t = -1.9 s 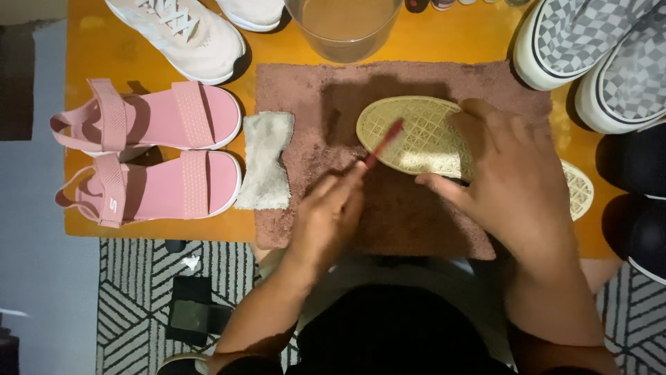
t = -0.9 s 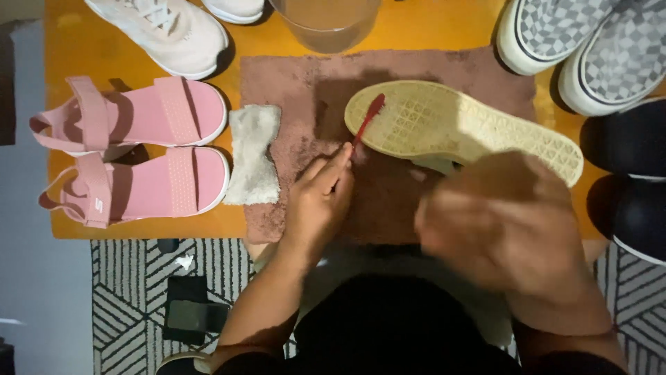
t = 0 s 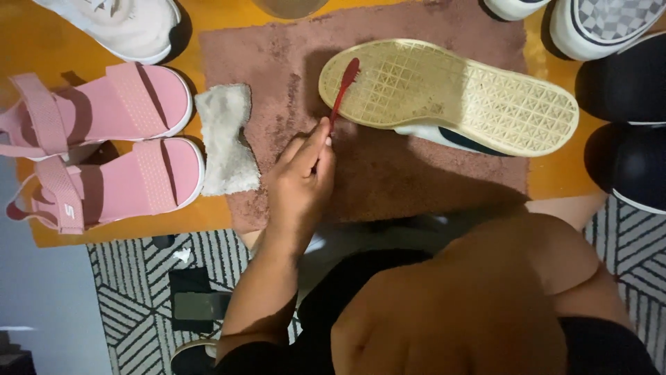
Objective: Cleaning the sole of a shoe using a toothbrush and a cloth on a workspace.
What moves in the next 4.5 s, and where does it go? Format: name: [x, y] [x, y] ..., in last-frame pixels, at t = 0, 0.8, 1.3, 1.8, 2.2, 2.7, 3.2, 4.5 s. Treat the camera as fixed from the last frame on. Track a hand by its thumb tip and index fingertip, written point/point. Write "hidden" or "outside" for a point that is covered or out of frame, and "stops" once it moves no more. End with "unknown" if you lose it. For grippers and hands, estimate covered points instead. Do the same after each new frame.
red toothbrush: [336, 106] [334, 105] [351, 112] [354, 106] [339, 98] [341, 90] [343, 83] [338, 101]
sneaker with tan waffle sole: [450, 95] [418, 87] [414, 89] stops
left hand: [325, 143]/[328, 122] [326, 148]/[326, 119] [337, 155]/[339, 127] [342, 149]/[345, 125] [335, 143]/[335, 113] [339, 131]/[339, 103] [341, 130]/[339, 99] [335, 143]/[334, 116]
right hand: [420, 267]/[378, 232] [389, 123]/[446, 102] [388, 121]/[413, 55] stops

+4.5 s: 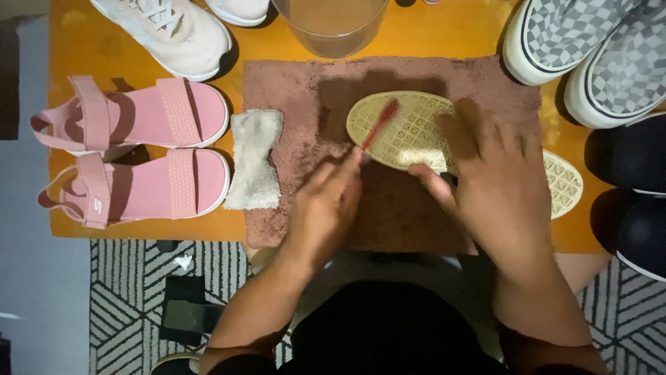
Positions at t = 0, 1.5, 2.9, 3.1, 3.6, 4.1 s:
red toothbrush: [367, 142] [358, 168] [347, 186] [337, 180] [338, 182] [344, 184]
left hand: [360, 178]/[362, 154] [347, 203]/[350, 179] [332, 221]/[335, 192] [330, 216]/[332, 190] [332, 219]/[334, 193] [335, 217]/[337, 193]

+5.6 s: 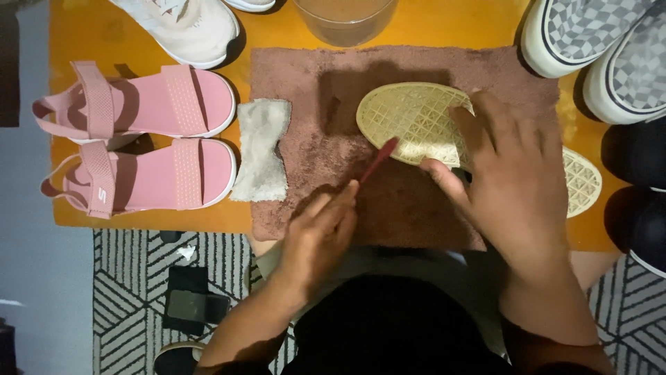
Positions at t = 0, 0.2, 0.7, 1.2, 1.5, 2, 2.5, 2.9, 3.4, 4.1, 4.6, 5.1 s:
red toothbrush: [363, 177] [355, 166] [353, 161] [354, 159] [354, 157] [356, 150] [366, 144] [381, 151] [379, 141] [376, 126] [381, 124] [385, 123]
left hand: [347, 205]/[350, 183] [345, 206]/[348, 178] [345, 198]/[349, 176] [345, 196]/[351, 174] [345, 194]/[350, 172] [348, 192]/[350, 166] [354, 185]/[358, 162] [361, 184]/[364, 162] [362, 178]/[365, 150] [364, 171]/[368, 143] [367, 165]/[373, 142] [372, 167]/[377, 145]

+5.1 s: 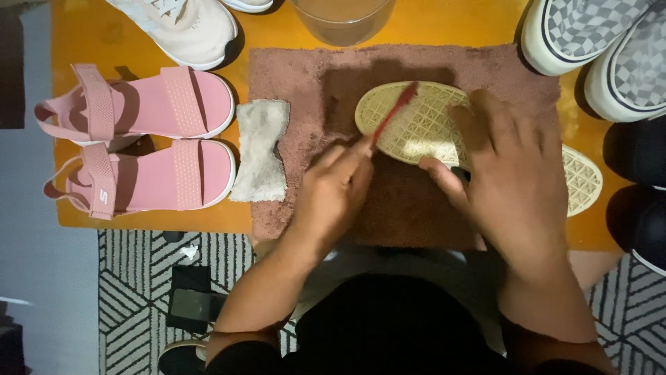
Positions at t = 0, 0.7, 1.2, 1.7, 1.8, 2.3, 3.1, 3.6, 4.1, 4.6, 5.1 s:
red toothbrush: [383, 124] [397, 123] [392, 118] [395, 119] [387, 115] [385, 114] [384, 119] [387, 130] [388, 144] [375, 154] [361, 156]
left hand: [371, 167]/[376, 146] [376, 162]/[381, 140] [375, 157]/[379, 133] [375, 159]/[380, 131] [374, 156]/[378, 129] [374, 154]/[378, 146] [372, 159]/[375, 133] [370, 170]/[375, 142] [367, 182]/[371, 156] [358, 190]/[360, 162] [349, 194]/[352, 170]

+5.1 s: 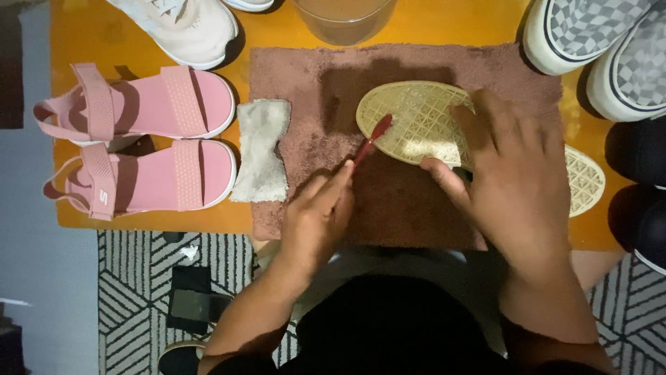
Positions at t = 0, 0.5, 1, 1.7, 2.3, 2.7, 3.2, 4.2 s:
red toothbrush: [361, 155] [353, 162] [353, 172] [360, 183] [357, 183] [346, 176] [344, 171] [310, 141]
left hand: [349, 194]/[352, 170] [342, 200]/[347, 177] [344, 209]/[346, 182] [345, 217]/[349, 195] [343, 214]/[347, 189] [337, 208]/[340, 184] [337, 208]/[341, 187] [317, 171]/[306, 153]
right hand: [425, 162]/[459, 105] [423, 163]/[458, 106] [425, 163]/[458, 108] [425, 163]/[458, 107] [425, 162]/[459, 106] [425, 163]/[458, 106] [422, 163]/[459, 107] [420, 175]/[481, 169]

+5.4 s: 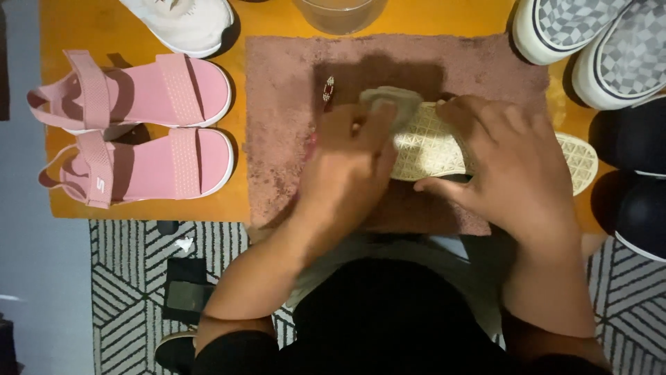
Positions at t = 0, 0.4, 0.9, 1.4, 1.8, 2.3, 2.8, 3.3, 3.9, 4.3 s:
small grey-white cloth: [391, 107] [400, 102] [392, 118] [384, 142] [381, 170] [397, 112] [379, 157] [391, 111] [379, 178] [387, 110]
left hand: [384, 128]/[389, 115] [400, 148]/[407, 108] [396, 163]/[405, 129] [390, 181]/[391, 158] [374, 197]/[392, 165] [374, 135]/[391, 113] [379, 199]/[391, 164] [386, 150]/[410, 113] [371, 201]/[390, 174] [386, 146]/[395, 114]

